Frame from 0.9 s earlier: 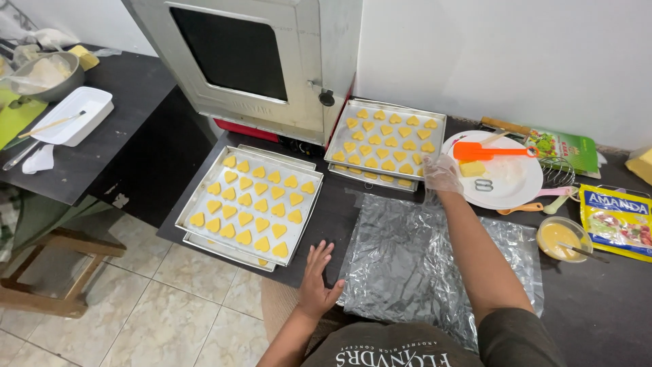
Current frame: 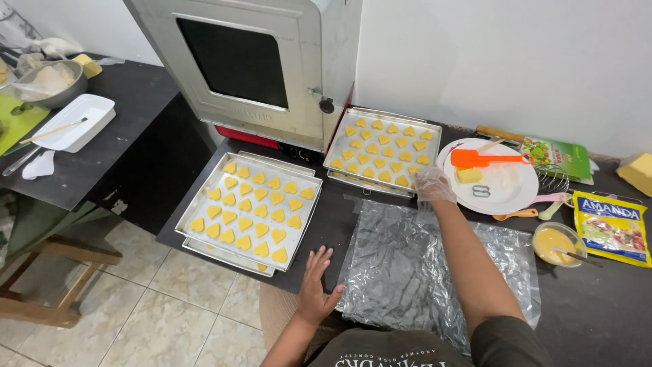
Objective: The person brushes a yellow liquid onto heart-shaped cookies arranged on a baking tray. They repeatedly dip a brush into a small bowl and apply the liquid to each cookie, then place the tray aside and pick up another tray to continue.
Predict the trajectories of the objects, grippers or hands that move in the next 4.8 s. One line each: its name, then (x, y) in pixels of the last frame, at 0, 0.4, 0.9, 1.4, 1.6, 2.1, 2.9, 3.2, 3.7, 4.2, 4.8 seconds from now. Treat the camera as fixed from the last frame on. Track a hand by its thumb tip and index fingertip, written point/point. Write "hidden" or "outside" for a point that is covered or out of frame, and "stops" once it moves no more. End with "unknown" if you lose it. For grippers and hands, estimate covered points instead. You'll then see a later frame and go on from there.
metal baking tray of heart-shaped cookies: (250, 209) (250, 209) (250, 209) (250, 209) (254, 213) (253, 214) (321, 207) (363, 218) (372, 214) (343, 200) (342, 201)
left hand: (342, 286)/(329, 261) (341, 285)/(327, 261) (257, 268)/(224, 259) (175, 228)/(170, 225) (175, 222)/(175, 223) (174, 229)/(175, 223) (244, 257)/(248, 231) (279, 232)/(300, 226) (314, 227)/(316, 227) (291, 233)/(292, 226) (287, 236)/(288, 231)
right hand: (413, 172)/(425, 175) (421, 174)/(436, 161) (368, 194)/(364, 186) (318, 215)/(317, 209) (312, 216)/(314, 210) (307, 220)/(309, 218) (385, 202)/(378, 190) (423, 212)/(413, 198) (433, 199)/(428, 188) (400, 188)/(396, 177) (405, 189)/(402, 176)

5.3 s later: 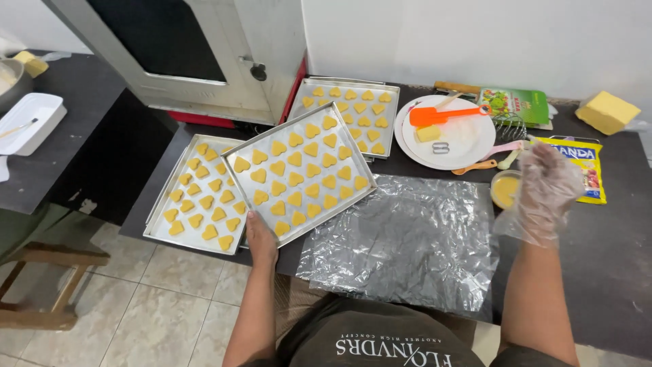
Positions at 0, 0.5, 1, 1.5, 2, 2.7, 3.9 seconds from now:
small dark-handled brush: (534, 201) (534, 201) (529, 200) (525, 196) (538, 194) (549, 194) (553, 192)
right hand: (530, 150)/(539, 142) (588, 200)/(597, 204) (540, 199)/(550, 199) (528, 192)/(533, 191) (545, 193)/(547, 191) (570, 196)/(565, 193) (583, 193)/(580, 203)

